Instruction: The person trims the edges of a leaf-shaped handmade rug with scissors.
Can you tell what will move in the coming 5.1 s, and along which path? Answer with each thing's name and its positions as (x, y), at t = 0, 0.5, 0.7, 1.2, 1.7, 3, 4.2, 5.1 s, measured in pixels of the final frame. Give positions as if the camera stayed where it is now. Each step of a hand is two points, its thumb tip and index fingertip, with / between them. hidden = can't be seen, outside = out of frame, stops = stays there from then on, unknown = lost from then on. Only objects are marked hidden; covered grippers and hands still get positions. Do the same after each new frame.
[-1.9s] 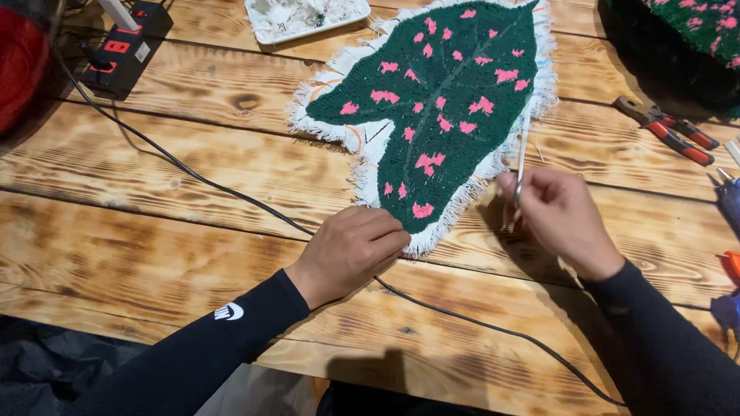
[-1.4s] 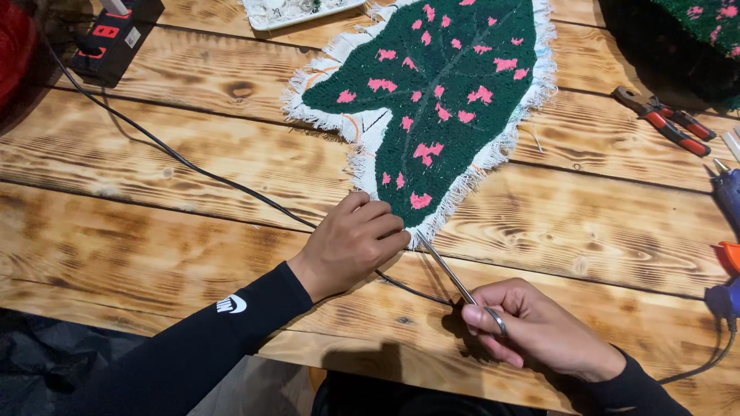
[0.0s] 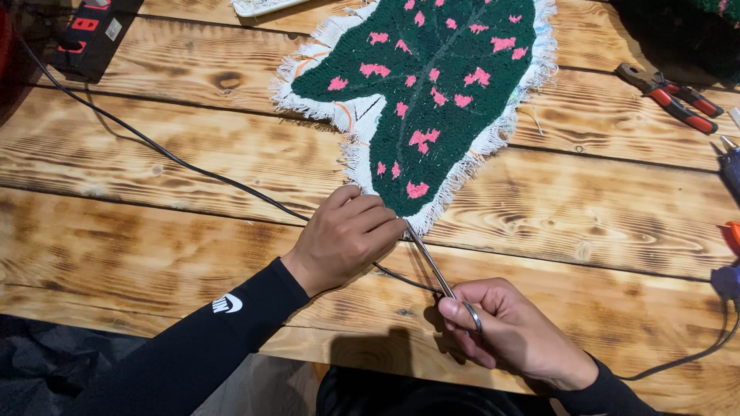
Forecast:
metal scissors: (443, 282) (433, 286) (431, 286) (432, 285) (434, 283) (436, 286) (547, 166) (545, 294)
green and pink leaf-shaped rug: (423, 83) (422, 81) (423, 80) (423, 80) (424, 80) (422, 81) (441, 84) (439, 75)
left hand: (397, 236)/(400, 225) (394, 237)/(399, 225) (394, 236)/(398, 225) (395, 236)/(397, 225) (395, 237)/(397, 225) (389, 235)/(389, 212) (432, 227)/(435, 226) (481, 236)/(489, 229)
right hand: (446, 300)/(463, 335) (426, 306)/(437, 336) (427, 305)/(438, 334) (428, 304)/(439, 334) (432, 303)/(449, 335) (436, 306)/(453, 336) (536, 192)/(527, 223) (554, 322)/(554, 359)

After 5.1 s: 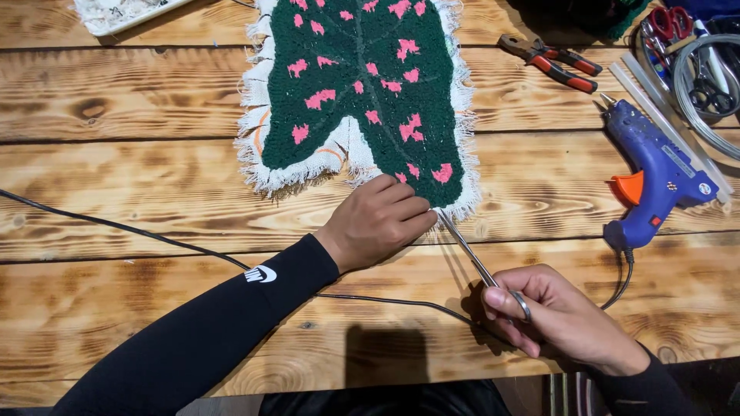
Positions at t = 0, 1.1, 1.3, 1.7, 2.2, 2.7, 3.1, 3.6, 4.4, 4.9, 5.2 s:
metal scissors: (482, 268) (474, 271) (474, 270) (474, 269) (472, 267) (490, 272) (479, 273) (471, 274) (462, 273) (454, 270) (455, 274)
green and pink leaf-shaped rug: (361, 74) (364, 71) (364, 70) (365, 70) (366, 70) (367, 73) (373, 74) stops
left hand: (420, 223)/(426, 216) (424, 222)/(429, 215) (424, 220)/(428, 214) (428, 218)/(429, 212) (430, 220)/(429, 212) (414, 217)/(420, 203) (424, 209)/(425, 205) (408, 209)/(406, 208) (419, 218)/(427, 211) stops
right hand: (493, 291)/(498, 325) (472, 293)/(493, 326) (474, 291)/(492, 323) (477, 290)/(495, 326) (472, 290)/(490, 320) (497, 292)/(507, 326) (487, 292)/(492, 324) (477, 288)/(479, 322) (462, 290)/(473, 327) (448, 293)/(457, 325) (452, 295)/(461, 329)

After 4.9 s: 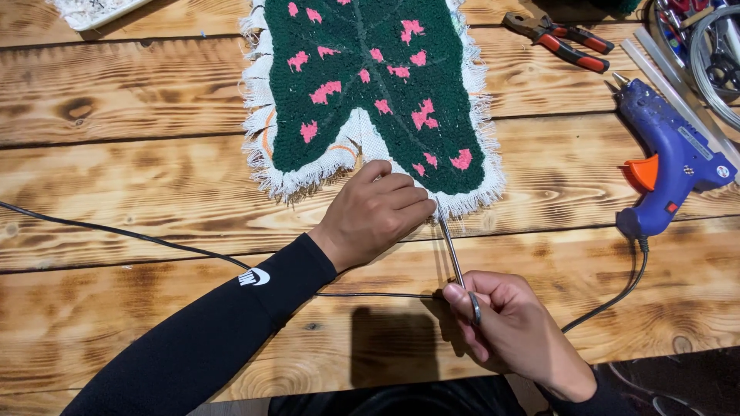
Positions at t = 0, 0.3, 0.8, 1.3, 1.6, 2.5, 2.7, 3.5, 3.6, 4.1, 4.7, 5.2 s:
metal scissors: (457, 266) (458, 270) (457, 262) (458, 264) (457, 261) (466, 263) (474, 263) (478, 265) (478, 265) (471, 257) (471, 254) (469, 250)
left hand: (421, 216)/(428, 206) (423, 216)/(426, 208) (425, 217)/(427, 208) (427, 212)/(424, 207) (426, 214)/(425, 207) (415, 195)/(414, 189) (431, 194)/(427, 193) (445, 203)/(446, 198) stops
right hand: (451, 289)/(461, 321) (455, 291)/(465, 326) (452, 282)/(462, 316) (458, 284)/(467, 322) (453, 281)/(464, 316) (467, 285)/(463, 318) (476, 281)/(469, 316) (481, 284)/(472, 319) (481, 284)/(471, 318) (472, 275)/(462, 310) (468, 273)/(470, 310) (463, 267)/(467, 307)

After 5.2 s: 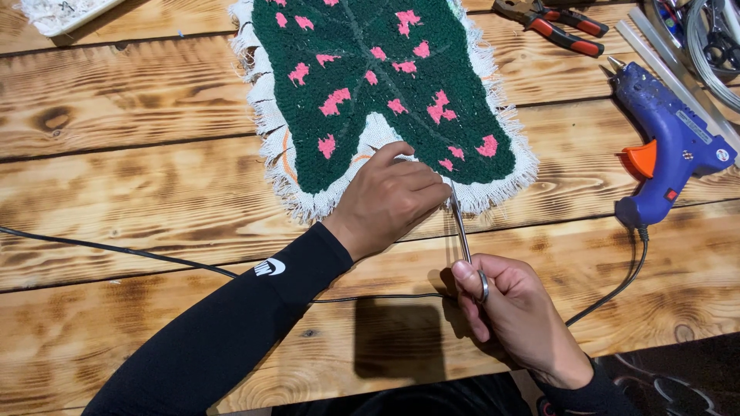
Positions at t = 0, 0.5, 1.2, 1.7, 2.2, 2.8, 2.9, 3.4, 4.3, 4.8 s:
metal scissors: (466, 246) (469, 246) (470, 247) (470, 248) (470, 248) (469, 248) (469, 248) (456, 242) (488, 252) (488, 255)
green and pink leaf-shaped rug: (373, 69) (376, 69) (376, 70) (375, 70) (377, 69) (380, 69) (377, 69) (379, 69) (406, 87) (407, 85)
left hand: (440, 201)/(444, 196) (442, 204)/(442, 196) (439, 204)/(441, 196) (439, 204)/(438, 195) (438, 201)/(442, 188) (426, 188)/(430, 175) (426, 187)/(429, 177) (430, 190)/(430, 182) (465, 203)/(466, 205) (470, 204)/(469, 203)
right hand: (461, 263)/(466, 303) (468, 263)/(472, 302) (469, 264)/(472, 301) (475, 264)/(476, 302) (467, 265)/(472, 301) (479, 260)/(467, 301) (480, 259)/(468, 300) (466, 256)/(454, 293) (485, 268)/(480, 308) (481, 275)/(484, 313)

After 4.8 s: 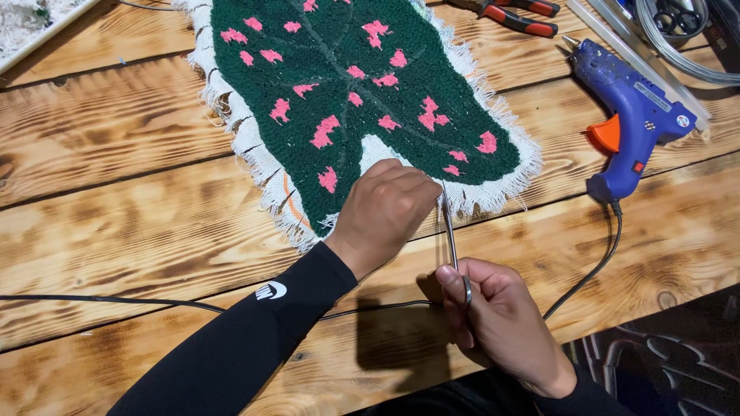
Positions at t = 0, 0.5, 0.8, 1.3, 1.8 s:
right hand: (447, 269)/(454, 307) (454, 266)/(440, 297) (453, 262)/(435, 292) (455, 261)/(452, 300) (457, 261)/(457, 299)

